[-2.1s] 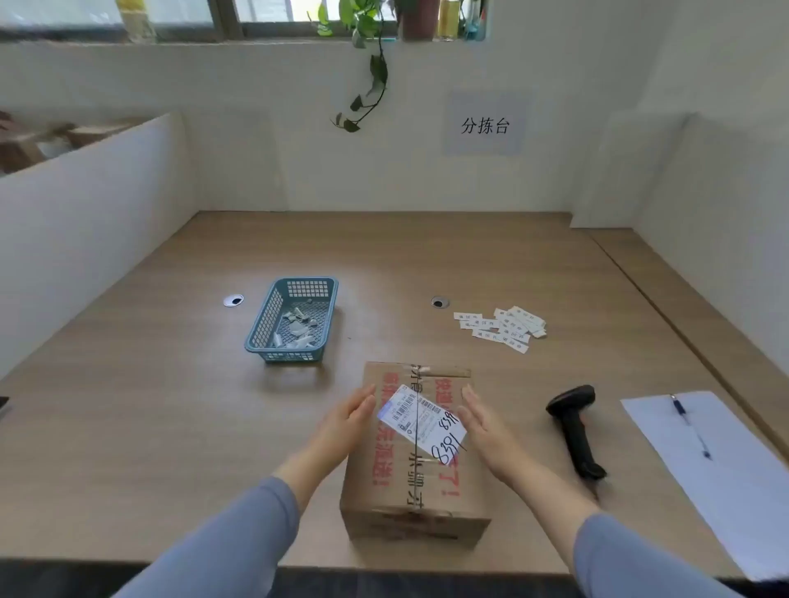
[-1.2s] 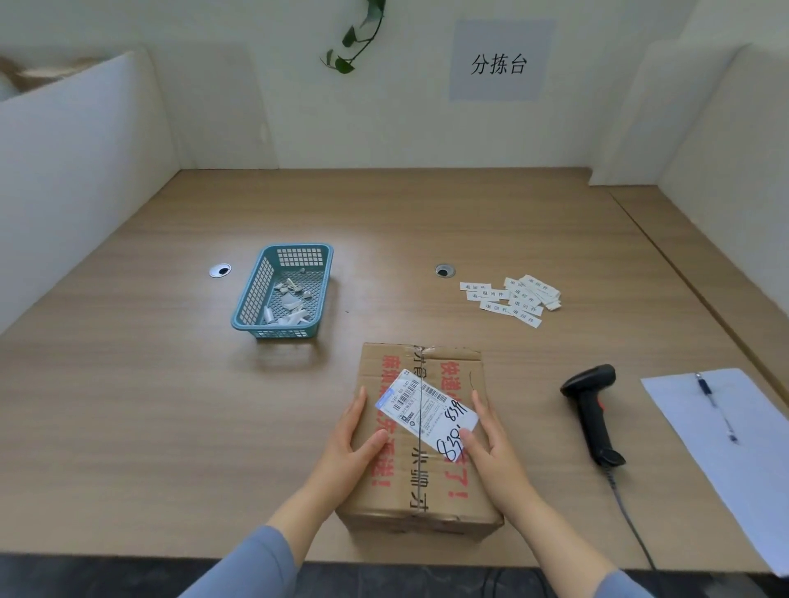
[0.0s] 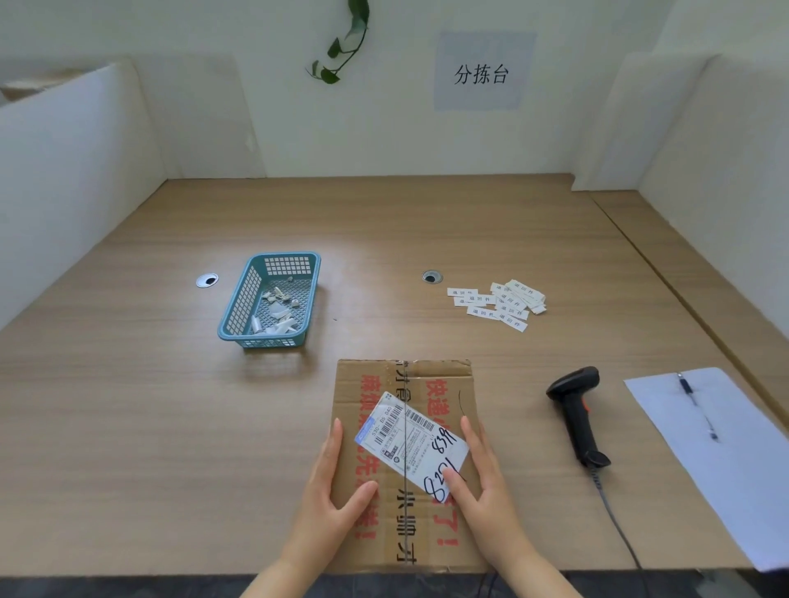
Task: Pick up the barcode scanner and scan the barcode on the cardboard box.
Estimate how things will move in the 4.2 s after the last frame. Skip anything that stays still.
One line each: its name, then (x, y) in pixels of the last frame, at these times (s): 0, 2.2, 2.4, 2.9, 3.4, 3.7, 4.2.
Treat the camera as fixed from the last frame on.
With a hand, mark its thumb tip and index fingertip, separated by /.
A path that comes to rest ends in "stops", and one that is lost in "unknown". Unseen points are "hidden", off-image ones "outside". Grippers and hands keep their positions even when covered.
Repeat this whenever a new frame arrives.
black barcode scanner: (577, 414) hidden hidden hidden (625, 413) (599, 442) (504, 485)

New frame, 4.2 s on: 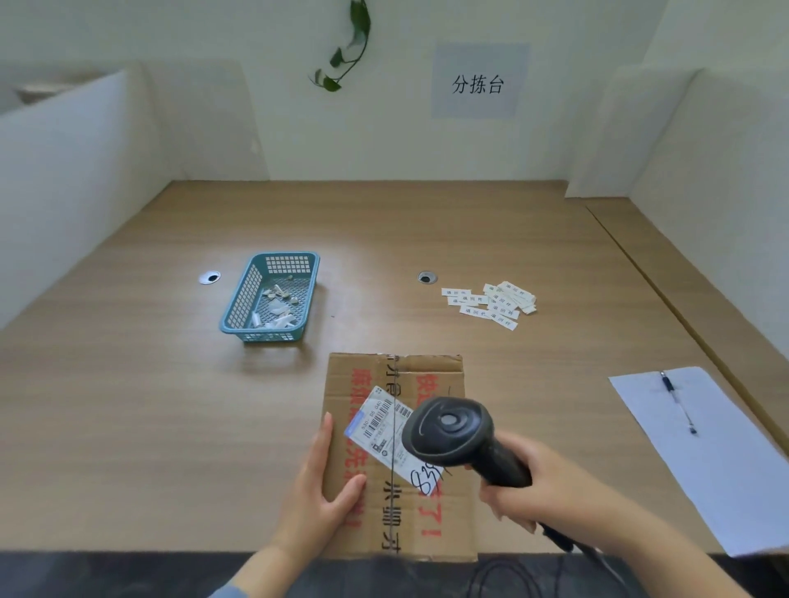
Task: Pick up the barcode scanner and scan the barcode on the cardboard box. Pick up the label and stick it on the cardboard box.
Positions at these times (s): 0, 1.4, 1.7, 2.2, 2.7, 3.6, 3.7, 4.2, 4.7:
cardboard box: (397, 454) (396, 448) (396, 448) (396, 449) (388, 450) (375, 459) stops
black barcode scanner: (475, 450) (468, 475) (468, 479) (472, 467) (495, 441) (560, 394) (560, 396) stops
left hand: (364, 479)/(332, 412) (363, 481)/(326, 412) (363, 479)/(326, 413) (361, 476)/(326, 413) (364, 481)/(330, 414) (374, 497)/(346, 417) (373, 490)/(344, 417) (369, 483)/(341, 413) (364, 488)/(339, 416)
right hand: (482, 493)/(470, 475) (480, 536)/(469, 506) (476, 531)/(462, 499) (480, 522)/(468, 492) (497, 488)/(489, 456) (550, 412)/(569, 399) (547, 414)/(570, 402) (542, 416)/(568, 404) (542, 409)/(574, 393)

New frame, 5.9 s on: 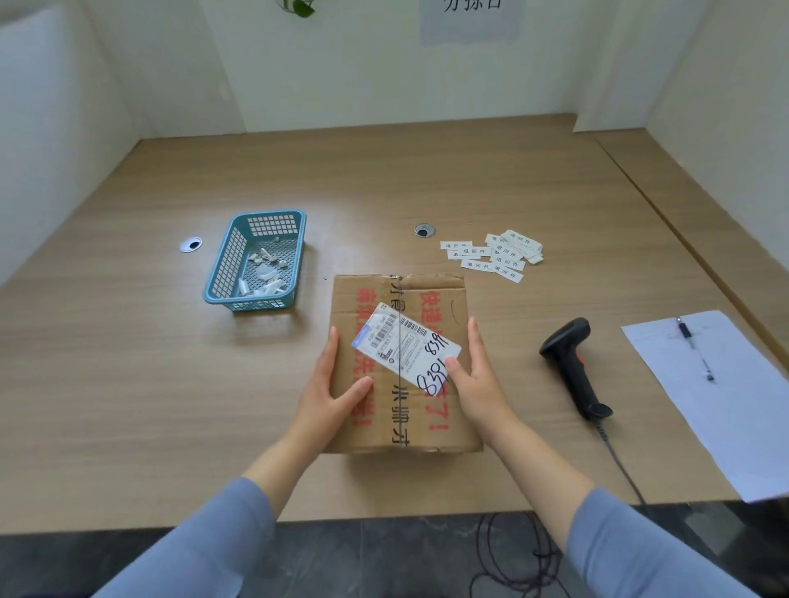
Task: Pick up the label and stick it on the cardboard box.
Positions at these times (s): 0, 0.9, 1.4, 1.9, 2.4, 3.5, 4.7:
small white printed label: (509, 274) (509, 274) (509, 274) (509, 272) (502, 274) (510, 259) (388, 286)
left hand: (376, 381)/(336, 325) (368, 363)/(336, 322) (364, 325)/(335, 293) (346, 320)/(342, 284) (343, 308)/(343, 276) (339, 295)/(324, 266) (367, 286)/(367, 286)
right hand: (448, 357)/(471, 316) (446, 338)/(467, 314) (494, 282)/(500, 271) (517, 276)/(518, 271) (508, 277)/(518, 277) (512, 274)/(525, 263) (410, 289)/(414, 281)

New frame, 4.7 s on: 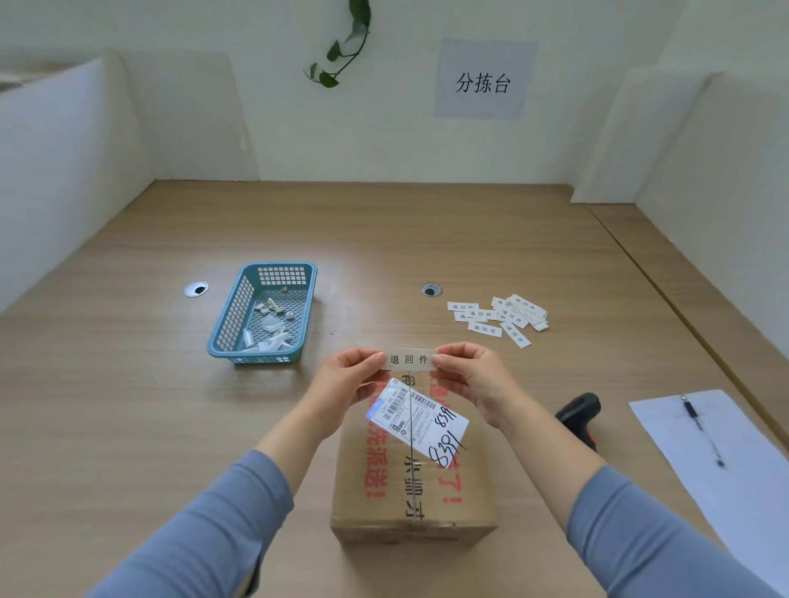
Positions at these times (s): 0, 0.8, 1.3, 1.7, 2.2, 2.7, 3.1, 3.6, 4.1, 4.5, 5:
left hand: (386, 358)/(388, 359) (386, 356)/(391, 359) (391, 359)/(394, 359) (389, 359)/(392, 361) (394, 357)/(395, 360) (396, 353)/(398, 357) (404, 352)/(408, 354) stops
right hand: (430, 364)/(435, 356) (434, 356)/(436, 348) (431, 355)/(434, 348) (434, 352)/(436, 346) (433, 352)/(442, 340) (404, 356)/(399, 356) (408, 353)/(406, 352) stops

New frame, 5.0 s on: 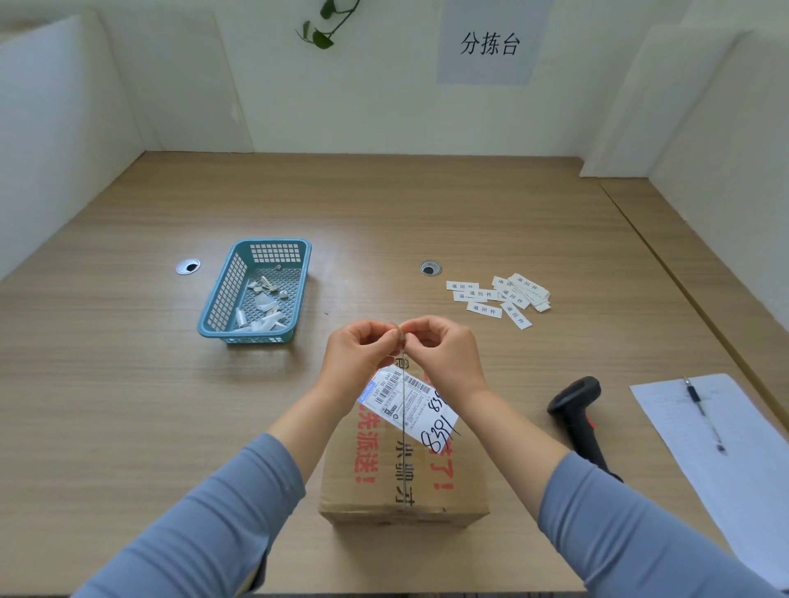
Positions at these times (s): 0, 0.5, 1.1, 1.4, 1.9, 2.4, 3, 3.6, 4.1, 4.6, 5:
small white printed label: (401, 329) (400, 329) (404, 329) (416, 322) (422, 332) (412, 327) (398, 326) (403, 308) (395, 309) (383, 305) (377, 306)
translucent label backing paper: hidden hidden hidden (391, 324) (249, 307) (264, 295) stops
left hand: (400, 333)/(402, 336) (397, 336)/(398, 339) (403, 333)/(405, 335) (387, 332)/(387, 335) (244, 310)/(245, 310) (259, 306)/(252, 293) (247, 301)/(247, 297) (397, 309)/(410, 304) (381, 302)/(374, 291) (361, 299)/(348, 293) (346, 293)/(345, 288)
right hand: (404, 338)/(399, 334) (404, 339)/(395, 335) (404, 333)/(402, 336) (429, 325)/(425, 325) (444, 336)/(440, 336) (436, 331)/(431, 330) (421, 326)/(417, 326) (409, 311)/(404, 313) (417, 312)/(403, 301) (407, 303)/(408, 310) (399, 302)/(403, 308)

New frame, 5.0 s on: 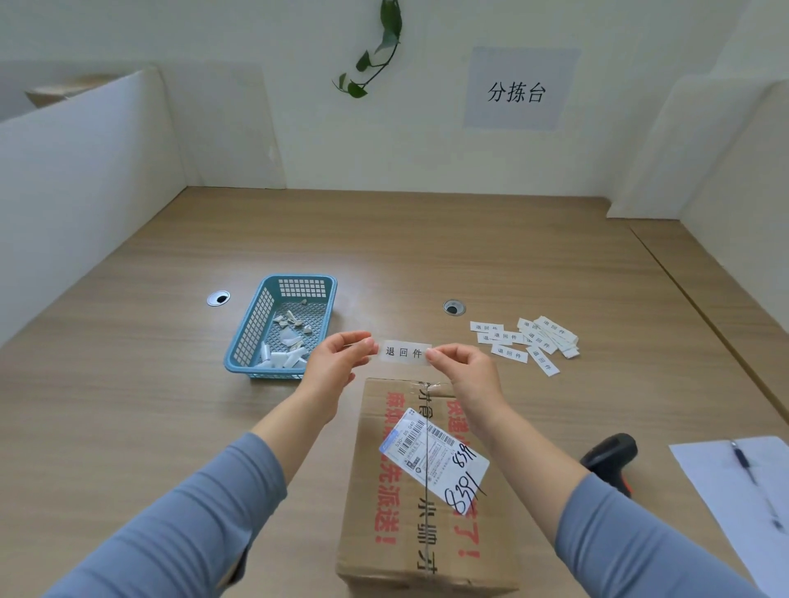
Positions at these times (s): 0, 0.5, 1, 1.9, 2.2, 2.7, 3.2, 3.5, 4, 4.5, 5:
small white printed label: (403, 353) (403, 357) (395, 365) (387, 385) stops
left hand: (372, 339)/(372, 333) (385, 352)/(383, 355) (375, 356)/(372, 359) (374, 381)/(359, 374) (372, 381)/(358, 377) (370, 379)/(357, 376) (371, 379)/(360, 375) (370, 378)/(358, 375) (371, 381)/(361, 386) (382, 376)/(378, 389) (376, 376)/(371, 389)
right hand: (426, 351)/(429, 356) (428, 353)/(430, 358) (409, 358)/(412, 371) (410, 382)/(411, 386) (410, 380)/(412, 386) (411, 377)/(410, 387) (411, 376)/(412, 389) (411, 376)/(411, 388) (409, 377)/(416, 384) (398, 369)/(432, 370) (403, 373)/(435, 367)

